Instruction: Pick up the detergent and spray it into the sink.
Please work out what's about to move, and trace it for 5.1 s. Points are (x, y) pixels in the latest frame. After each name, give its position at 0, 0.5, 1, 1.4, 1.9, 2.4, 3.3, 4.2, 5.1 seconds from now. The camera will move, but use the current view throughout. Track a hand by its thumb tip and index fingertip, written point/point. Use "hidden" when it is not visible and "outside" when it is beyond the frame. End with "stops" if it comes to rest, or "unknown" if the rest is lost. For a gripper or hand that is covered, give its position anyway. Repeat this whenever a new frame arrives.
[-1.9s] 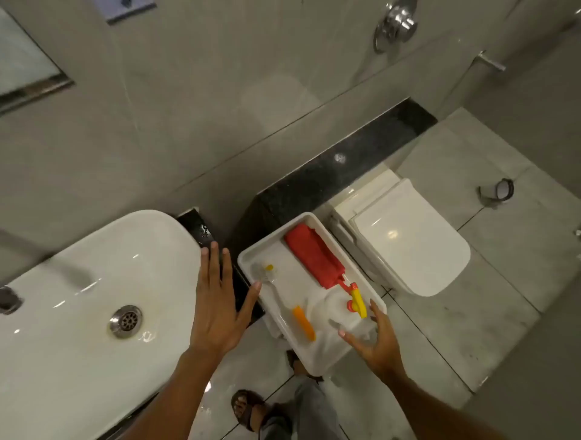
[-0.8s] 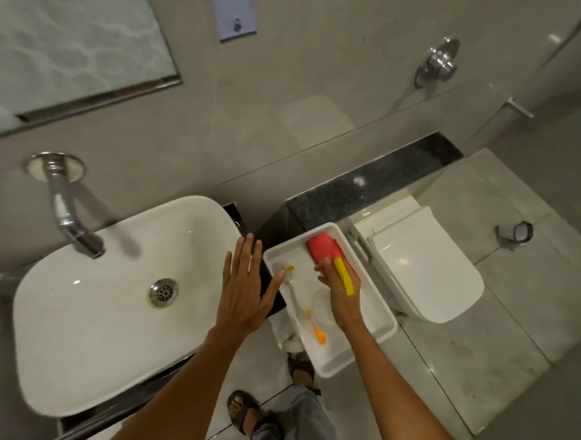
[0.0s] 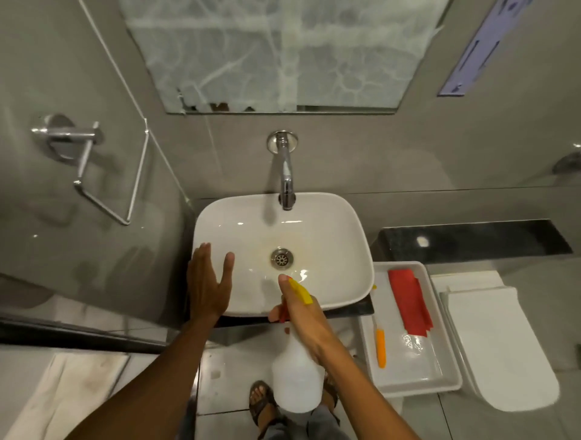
white spray bottle with yellow and red trigger: (297, 358) (297, 337) (330, 367) (286, 371) (308, 311) (317, 375) (312, 314) (428, 328) (425, 331)
left hand: (228, 255)/(208, 245) (228, 258)/(211, 247) (229, 259)/(216, 251) (223, 256)/(214, 255) (225, 259)/(214, 256) (225, 259)/(216, 257) (234, 262)/(213, 250) (390, 272)/(365, 248) (393, 284)/(377, 249)
right hand: (285, 276)/(273, 300) (308, 264)/(295, 281) (338, 287)/(326, 303) (280, 291)/(275, 301) (311, 249)/(311, 248) (321, 297)/(314, 311) (335, 252)/(322, 267) (428, 301)/(426, 307) (418, 331)/(428, 334)

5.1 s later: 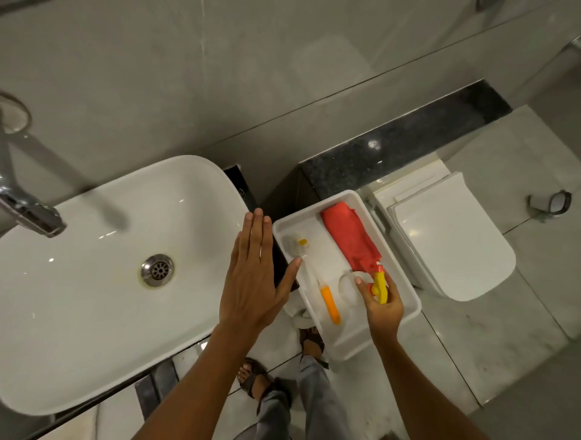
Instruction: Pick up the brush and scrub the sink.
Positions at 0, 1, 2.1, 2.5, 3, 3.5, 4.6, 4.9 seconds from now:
white spray bottle with yellow and red trigger: (361, 287) (355, 298) stops
scrub brush with orange handle: (319, 282) (314, 285) (156, 263) (145, 343) (178, 227) (133, 359) (120, 382) (114, 263)
left hand: (296, 258)/(263, 218) (299, 259)/(265, 217) outside outside (1, 324)/(6, 313) outside/(18, 313) outside/(10, 313) outside/(8, 315)
right hand: (357, 284)/(372, 279) (313, 298)/(319, 297) (145, 282)/(153, 264) (138, 374)/(144, 365) (167, 244)/(184, 236) (114, 389)/(141, 370) (83, 394)/(108, 379) (102, 290)/(126, 268)

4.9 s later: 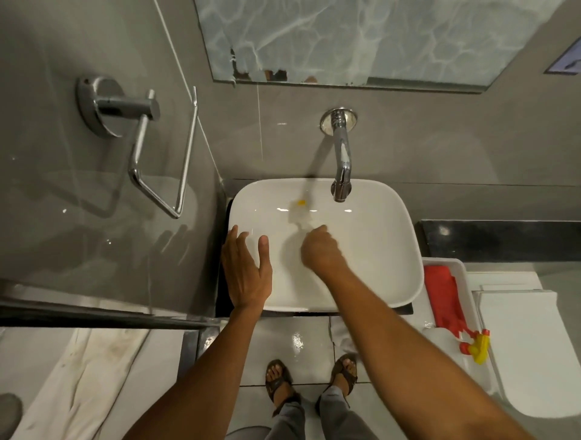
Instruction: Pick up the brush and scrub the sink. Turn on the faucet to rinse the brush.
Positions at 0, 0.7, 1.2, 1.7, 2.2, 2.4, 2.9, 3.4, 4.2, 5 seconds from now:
scrub brush with orange handle: (310, 231) (271, 276) (373, 248) (309, 293) (333, 269) (349, 263) (358, 267) (356, 261) (347, 268) (353, 263)
chrome faucet knob: (340, 190) (340, 190) (340, 190) (340, 190) (340, 190) (340, 190) (343, 179) (340, 175) (341, 181) (340, 183)
left hand: (261, 238)/(248, 233) (260, 237)/(248, 233) (260, 238)/(250, 237) (259, 238)/(251, 238) (322, 210)/(301, 230) (372, 187)/(328, 206) (353, 184)/(338, 191) (355, 187)/(336, 193) stops
right hand: (312, 246)/(322, 238) (281, 297)/(284, 290) (376, 265)/(383, 260) (320, 310)/(314, 320) (337, 277)/(344, 288) (350, 271)/(355, 284) (360, 278)/(363, 288) (358, 273)/(360, 283) (348, 278)/(351, 290) (356, 274)/(355, 286)

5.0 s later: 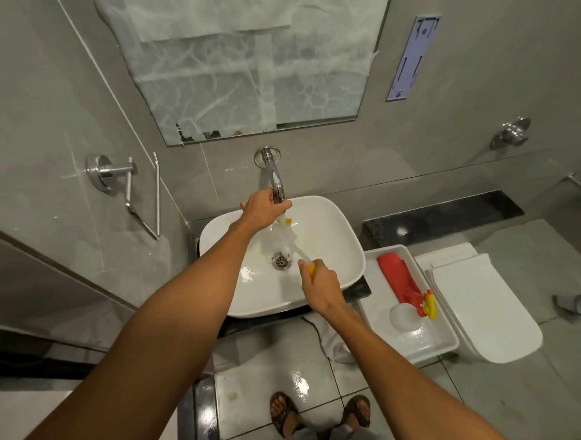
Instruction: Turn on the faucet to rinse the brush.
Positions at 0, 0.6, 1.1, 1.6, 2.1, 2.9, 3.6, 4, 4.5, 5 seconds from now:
scrub brush with orange handle: (301, 254) (302, 247) (312, 255) (299, 253) (303, 258) (302, 256) (356, 258) (400, 272) (372, 284) (371, 294)
left hand: (287, 200)/(279, 206) (286, 201)/(277, 207) (286, 203)/(277, 208) (289, 200)/(279, 204) (290, 204)/(279, 209) (295, 198)/(276, 208) (330, 222)/(319, 238) (383, 226)/(356, 214) (377, 241)/(354, 224) (377, 241)/(354, 225)
right hand: (305, 260)/(309, 272) (306, 254)/(313, 265) (317, 263)/(324, 268) (303, 261)/(313, 264) (306, 263)/(315, 273) (304, 260)/(311, 270) (357, 263)/(356, 272) (400, 276)/(400, 286) (375, 289)/(375, 297) (375, 306)/(376, 302)

